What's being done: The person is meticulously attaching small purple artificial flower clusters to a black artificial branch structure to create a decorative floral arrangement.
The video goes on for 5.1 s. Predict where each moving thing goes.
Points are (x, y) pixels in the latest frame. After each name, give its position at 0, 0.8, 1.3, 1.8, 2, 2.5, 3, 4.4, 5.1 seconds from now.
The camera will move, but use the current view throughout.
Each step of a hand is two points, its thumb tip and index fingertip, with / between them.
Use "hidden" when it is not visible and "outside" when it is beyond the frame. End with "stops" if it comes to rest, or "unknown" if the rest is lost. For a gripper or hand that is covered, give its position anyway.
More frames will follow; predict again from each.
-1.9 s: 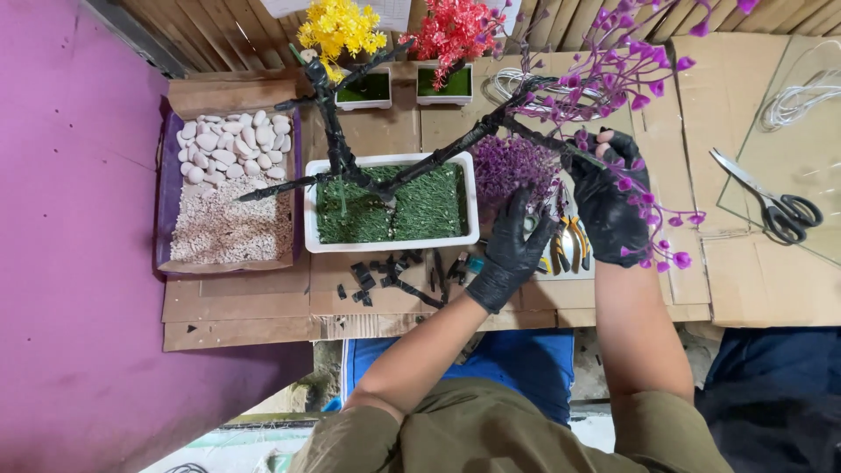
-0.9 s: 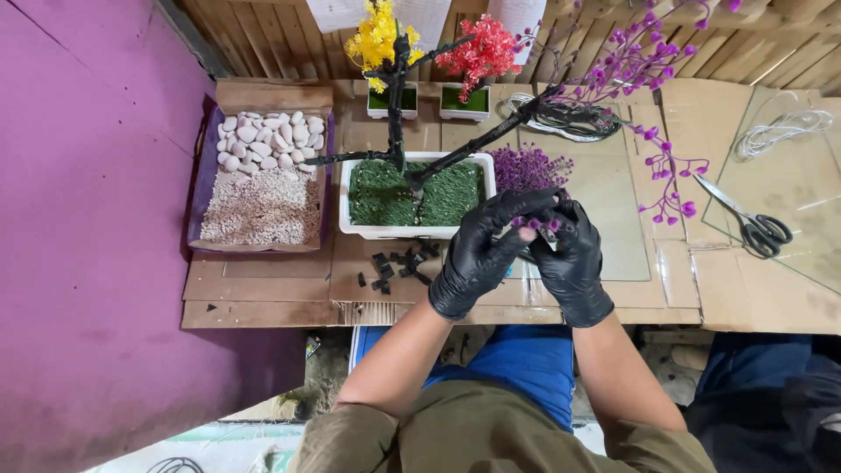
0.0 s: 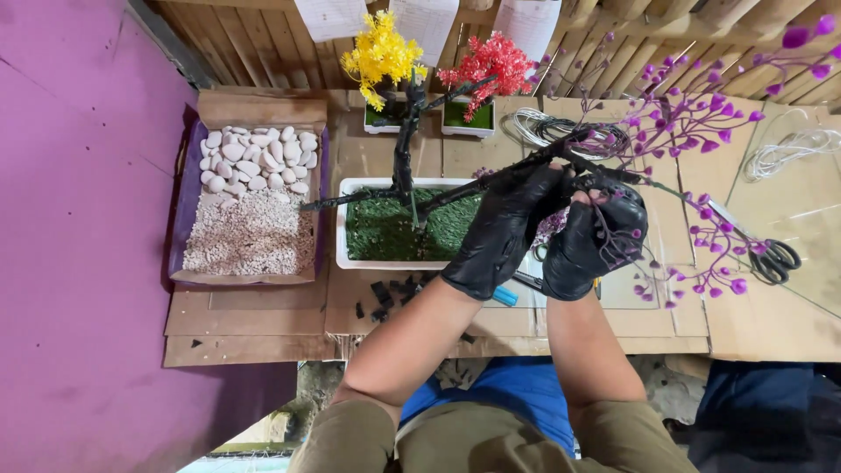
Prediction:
purple artificial flower sprig: (626, 254) (616, 238) (613, 240) (605, 234) (601, 235) (590, 251) stops
left hand: (561, 162)/(563, 159) (565, 156)/(563, 153) (562, 156)/(562, 153) (564, 152)/(563, 149) (564, 154)/(565, 152) (543, 210)/(548, 208) (546, 256)/(543, 248) (542, 226)/(519, 199) (582, 298)/(576, 284)
right hand: (580, 186)/(600, 196) (567, 169)/(583, 176) (563, 165)/(579, 173) (567, 166)/(583, 175) (566, 167)/(587, 173) (618, 236)/(611, 229) (593, 284)/(593, 279) (603, 170)/(619, 168) (576, 296)/(583, 292)

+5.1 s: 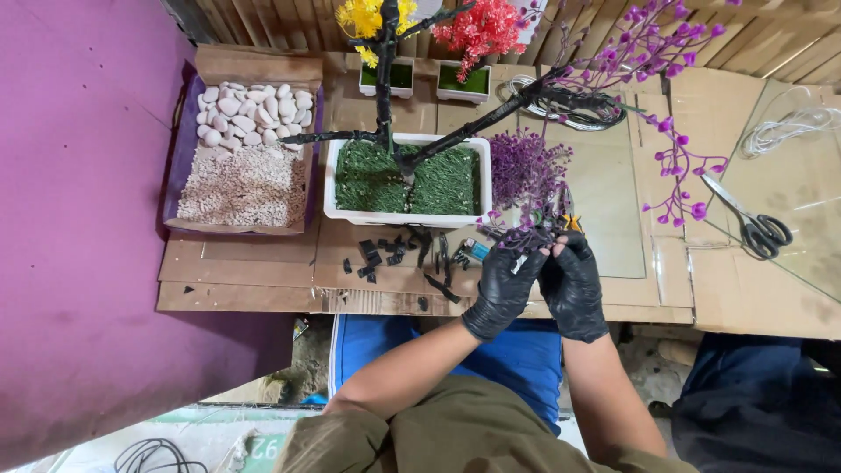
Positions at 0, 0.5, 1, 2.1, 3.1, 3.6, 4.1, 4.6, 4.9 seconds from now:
purple artificial flower sprig: (515, 233) (456, 238) (463, 207) (501, 15) (495, 16) (497, 21) (530, 43) (529, 41) (524, 51)
left hand: (554, 244)/(550, 232) (494, 260)/(483, 246) (477, 231)/(473, 220) (523, 77)/(514, 77) (527, 81)/(519, 78) (530, 82)/(520, 80) (535, 89)/(531, 81) (528, 91)/(526, 81) (528, 95)/(527, 83)
right hand: (551, 246)/(558, 242) (477, 261)/(485, 254) (470, 235)/(478, 230) (515, 106)/(532, 88) (515, 101)/(534, 90) (514, 102)/(532, 93) (514, 110)/(536, 99) stops

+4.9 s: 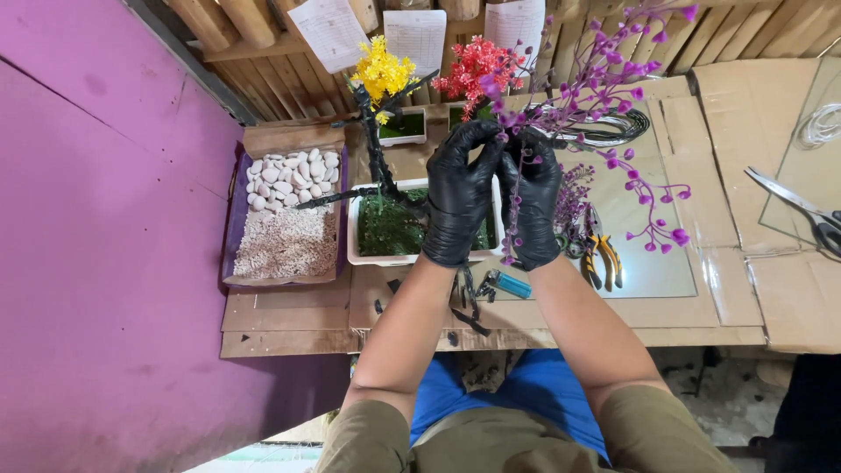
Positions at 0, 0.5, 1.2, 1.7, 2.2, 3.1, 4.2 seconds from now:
purple artificial flower sprig: (498, 95) (503, 101) (510, 143) stops
left hand: (500, 136)/(496, 126) (498, 141)/(495, 131) (477, 314)/(485, 304) (492, 323)/(497, 309) (445, 190)/(444, 162) (452, 136)/(459, 130) (452, 282)/(462, 284)
right hand: (502, 149)/(523, 133) (514, 177)/(529, 155) (585, 302)/(588, 283) (543, 301)/(544, 275) (526, 291)/(529, 268) (504, 268)/(498, 262) (483, 274)/(487, 273)

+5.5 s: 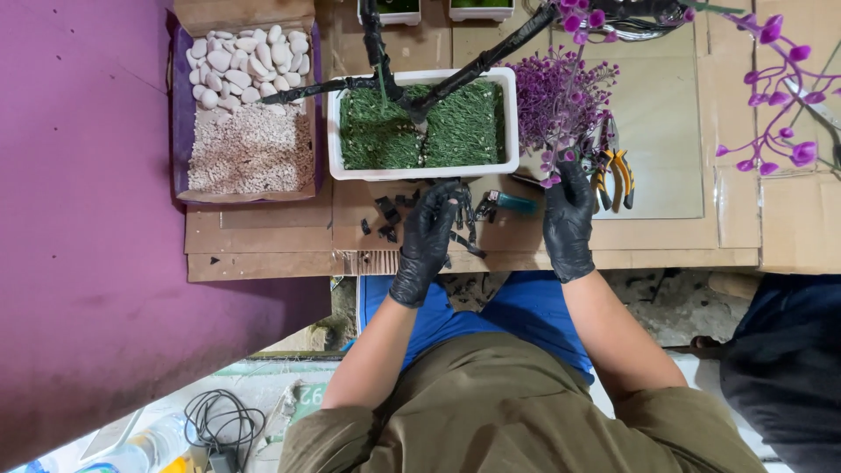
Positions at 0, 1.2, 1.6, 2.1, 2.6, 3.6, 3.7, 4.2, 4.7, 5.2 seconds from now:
purple artificial flower sprig: hidden (612, 132) (566, 222) (516, 231) (403, 151) outside outside outside outside outside
left hand: (453, 192)/(457, 179) (456, 240)/(467, 234) (531, 245)/(532, 231) (478, 235)/(479, 235) (421, 223)/(427, 216) outside outside outside outside outside
right hand: (545, 173)/(559, 149) (602, 160)/(611, 156) (543, 220)/(549, 207) (477, 228)/(485, 212) (436, 215)/(437, 181) outside outside outside outside outside

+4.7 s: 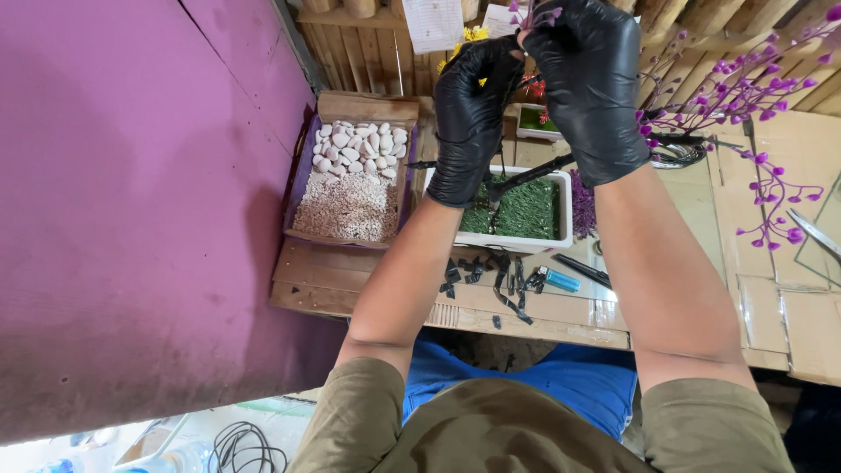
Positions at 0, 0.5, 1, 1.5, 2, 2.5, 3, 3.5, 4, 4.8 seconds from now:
purple artificial flower sprig: (532, 14) (539, 17) (536, 18) (534, 19) (543, 24) (545, 21) outside stops
left hand: (517, 54)/(518, 42) (518, 52)/(520, 42) (521, 56)/(522, 45) (523, 52)/(521, 40) (521, 53)/(523, 41) (524, 53)/(525, 42) (472, 142)/(477, 123) (458, 354)/(466, 341) (490, 363)/(503, 356) (528, 308)/(548, 313)
right hand: (522, 23)/(525, 33) (526, 30)/(538, 8) (524, 31)/(545, 20) (526, 36)/(534, 7) (529, 35)/(537, 12) (534, 36)/(544, 3) (712, 234)/(673, 203) (652, 356)/(631, 348) (625, 336)/(621, 327) (627, 232)/(629, 231)

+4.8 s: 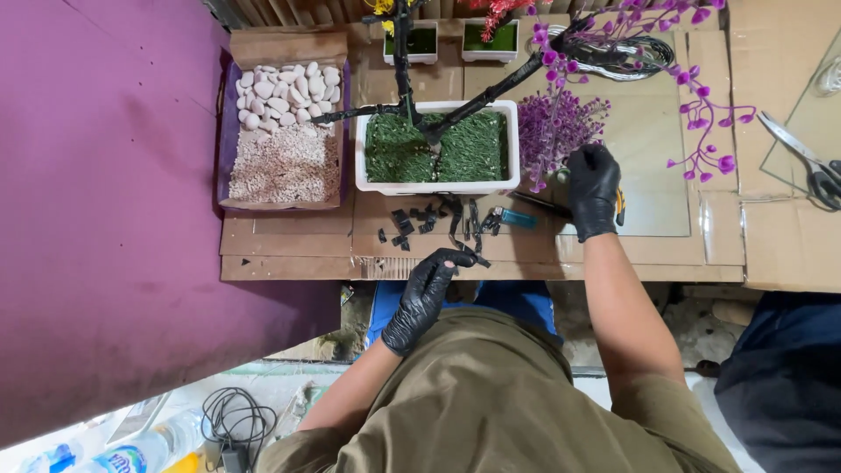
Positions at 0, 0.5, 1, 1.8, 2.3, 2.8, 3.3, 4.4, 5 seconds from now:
purple artificial flower sprig: hidden hidden hidden hidden hidden hidden (580, 189) (427, 190) (485, 213)
left hand: (452, 256)/(474, 258) (521, 213)/(533, 204) (511, 203)/(530, 197) (494, 170)/(515, 165) (523, 157)/(540, 152) (552, 145)/(562, 139) (587, 203)/(585, 176) (414, 200)/(411, 192) (456, 181)/(456, 171)
right hand: (574, 155)/(577, 153) (591, 122)/(598, 116) (614, 120)/(620, 114) (698, 125)/(704, 105) (643, 130)/(641, 124) (751, 154)/(739, 147) (597, 197)/(599, 196) (433, 229)/(448, 200) (457, 206)/(481, 176)

